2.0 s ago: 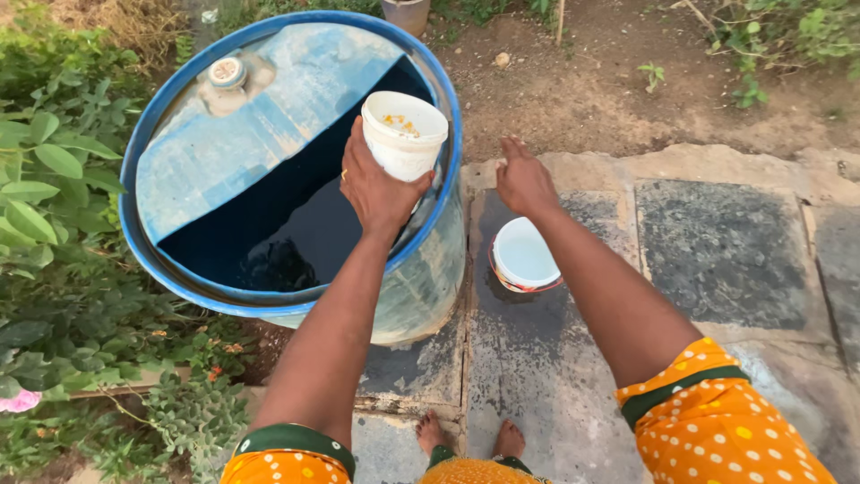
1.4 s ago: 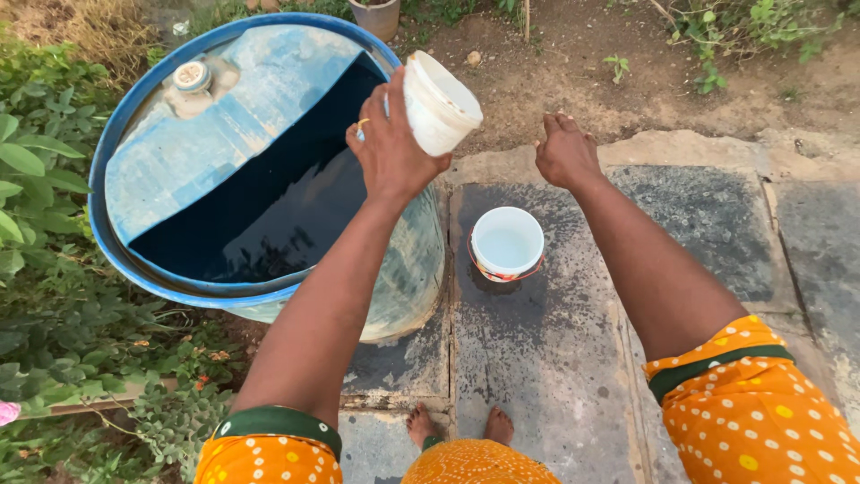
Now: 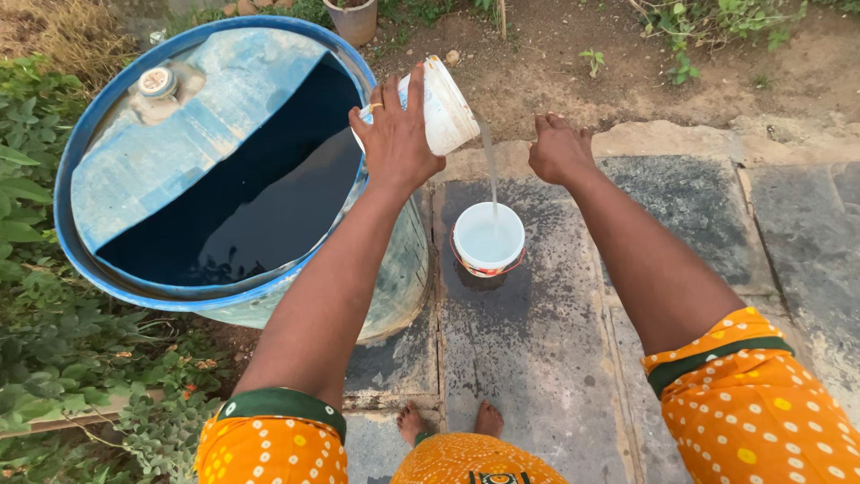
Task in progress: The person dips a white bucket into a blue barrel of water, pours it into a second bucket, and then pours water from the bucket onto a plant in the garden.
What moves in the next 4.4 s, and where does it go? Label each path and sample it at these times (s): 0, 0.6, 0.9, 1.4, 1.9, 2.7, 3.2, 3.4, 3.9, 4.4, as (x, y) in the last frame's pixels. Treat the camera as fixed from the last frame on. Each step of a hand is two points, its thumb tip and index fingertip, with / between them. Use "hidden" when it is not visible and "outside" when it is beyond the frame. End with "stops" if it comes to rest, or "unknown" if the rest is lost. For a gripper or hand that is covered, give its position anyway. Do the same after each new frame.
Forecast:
small white plastic bucket with blue label: (422, 113) (417, 95) (415, 90) (413, 84) (417, 85) (435, 109) (445, 124) (446, 128) (429, 116) (333, 135)
left hand: (440, 167)/(416, 66) (438, 148)/(424, 43) (430, 144)/(426, 38) (419, 133)/(430, 30) (415, 127)/(441, 35) (426, 125)/(467, 67) (441, 140)/(479, 86) (441, 149)/(473, 94) (441, 151)/(435, 85) (358, 165)/(310, 87)
right hand: (536, 146)/(544, 114) (536, 136)/(541, 105) (534, 137)/(540, 106) (535, 140)/(540, 109) (534, 146)/(541, 115) (537, 167)/(545, 137) (549, 180)/(558, 152) (552, 186)/(562, 159) (498, 163)/(512, 140) (389, 145)/(412, 123)

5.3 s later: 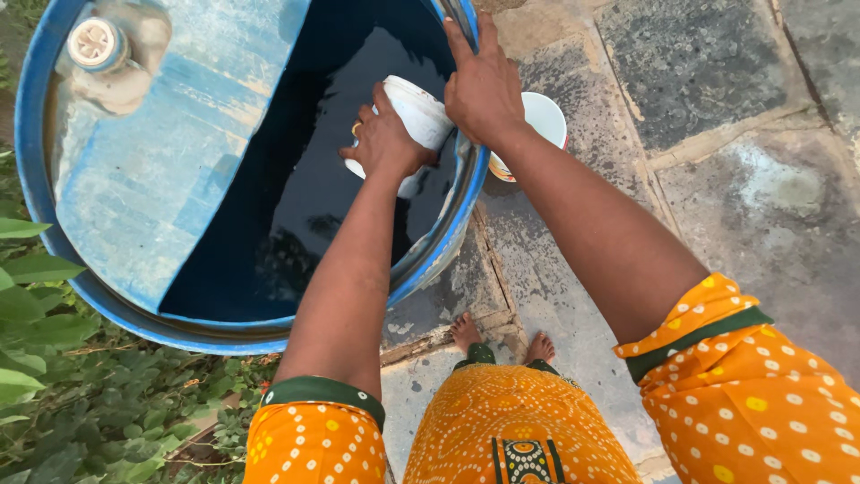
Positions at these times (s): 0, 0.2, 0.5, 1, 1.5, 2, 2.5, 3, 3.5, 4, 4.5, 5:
small white plastic bucket with blue label: (402, 128) (399, 132) (387, 140) (382, 119) (430, 27) outside outside outside outside outside outside outside
left hand: (438, 162)/(373, 82) (435, 164)/(372, 89) (421, 170)/(356, 98) (420, 149)/(337, 74) (464, 70)/outside (559, 54)/outside (549, 37)/outside (537, 26)/outside (530, 26)/outside (521, 27)/outside (511, 11)/outside outside
right hand: (460, 79)/(455, 17) (460, 78)/(454, 15) (458, 79)/(456, 18) (458, 61)/(470, 12) (542, 41)/(565, 1) (649, 7)/outside (672, 10)/outside (655, 8)/outside (653, 13)/outside (652, 16)/outside (647, 21)/outside (642, 19)/outside

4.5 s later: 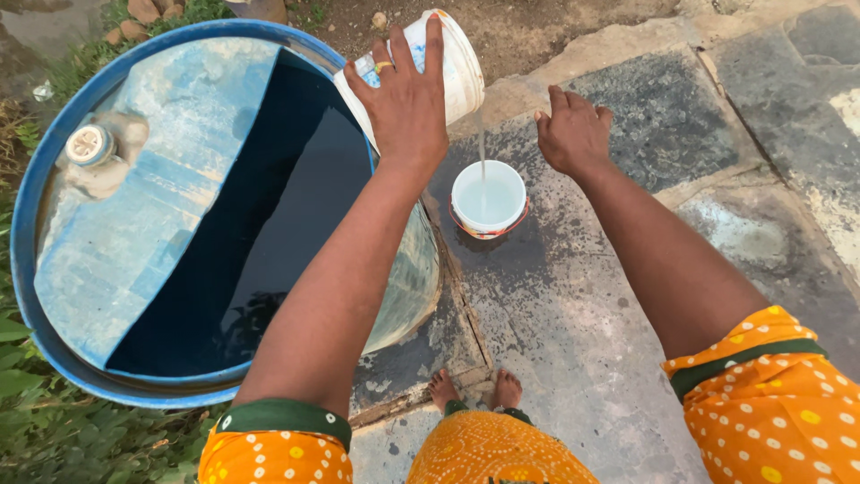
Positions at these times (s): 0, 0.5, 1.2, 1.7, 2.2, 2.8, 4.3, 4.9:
small white plastic bucket with blue label: (414, 77) (411, 70) (420, 59) (408, 67) (315, 105) (310, 197) (319, 187) (348, 105)
left hand: (413, 113)/(429, 14) (414, 104)/(436, 9) (432, 76)/(461, 2) (414, 101)/(421, 7) (366, 128)/(273, 37) (351, 222)/(291, 147) (355, 210)/(272, 155) (385, 141)/(283, 57)
right hand: (540, 114)/(556, 86) (536, 112)/(551, 84) (536, 123)/(551, 96) (520, 125)/(535, 97) (425, 108)/(432, 87) (365, 163)/(358, 121) (371, 144)/(358, 116) (472, 115)/(476, 83)

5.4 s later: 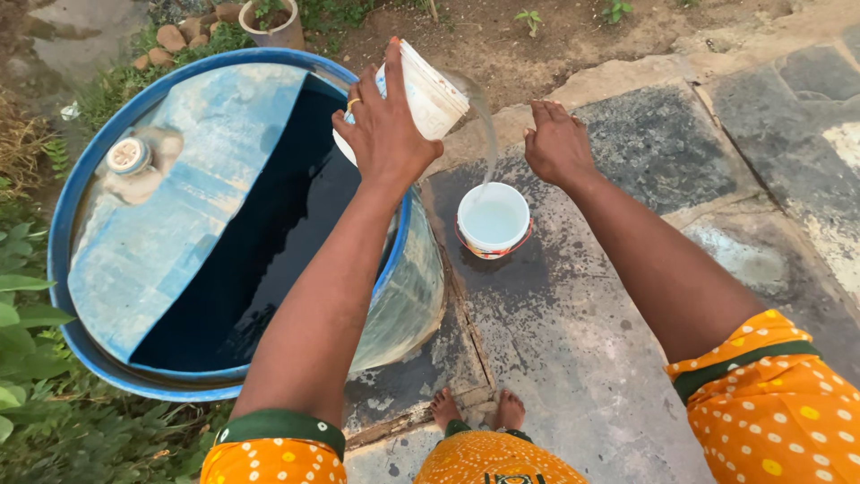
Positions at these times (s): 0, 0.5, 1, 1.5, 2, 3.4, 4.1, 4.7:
small white plastic bucket with blue label: (407, 105) (412, 81) (410, 60) (413, 52) (413, 48) (416, 46) (423, 48) (425, 55)
left hand: (438, 149)/(393, 42) (445, 129)/(404, 14) (440, 109)/outside (436, 99)/outside (430, 90)/outside (415, 71)/outside (419, 55)/outside (429, 65)/outside

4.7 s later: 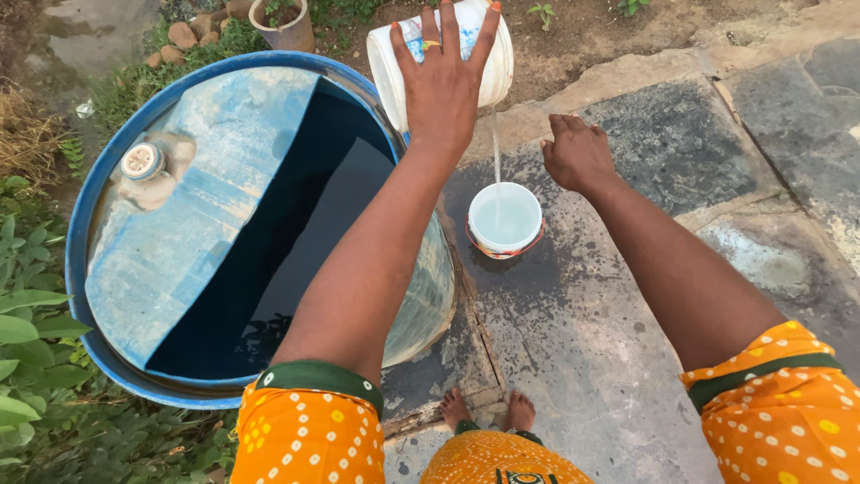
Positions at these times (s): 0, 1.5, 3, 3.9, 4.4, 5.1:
small white plastic bucket with blue label: (441, 62) (334, 209) (358, 194) (371, 122) (411, 105) (422, 98)
left hand: (444, 71)/outside (371, 232)/(309, 166) (390, 214)/(328, 171) (408, 153)/(322, 86) (450, 146)/(389, 52) (461, 143)/(420, 38)
right hand: (546, 143)/(556, 115) (408, 174)/(394, 138) (393, 165)/(391, 136) (512, 130)/(523, 95) (542, 131)/(557, 93) (548, 135)/(563, 99)

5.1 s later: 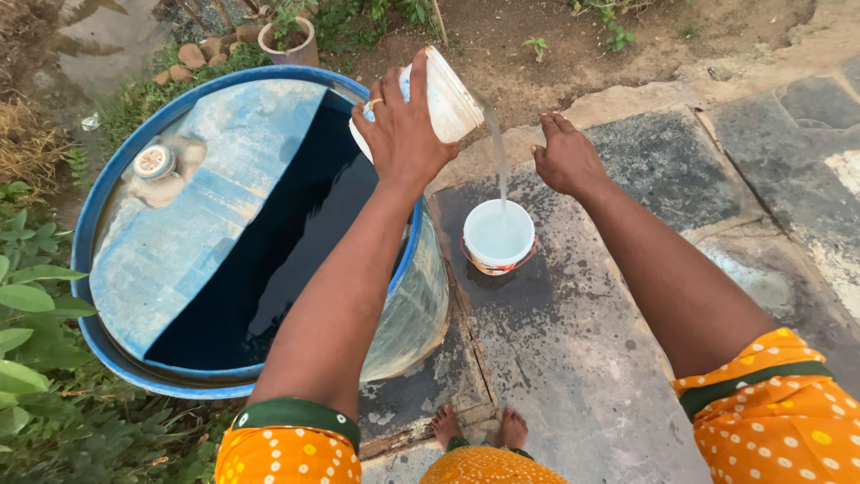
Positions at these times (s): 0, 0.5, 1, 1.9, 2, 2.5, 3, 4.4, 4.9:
small white plastic bucket with blue label: (421, 108) (423, 100) (430, 88) (431, 81) (433, 81) (441, 90) (449, 98) (379, 120) (349, 204)
left hand: (456, 151)/(420, 53) (455, 147)/(429, 48) (460, 139)/(447, 36) (437, 118)/(460, 30) (434, 115)/(463, 32) (440, 116)/(474, 43) (454, 114)/(486, 53) (422, 150)/(353, 69) (386, 225)/(327, 165)
right hand: (537, 148)/(551, 116) (536, 147)/(549, 114) (539, 146)/(551, 114) (536, 148)/(549, 116) (536, 150)/(548, 117) (537, 152)/(550, 121) (533, 155)/(544, 124) (482, 162)/(490, 132) (403, 173)/(408, 144)

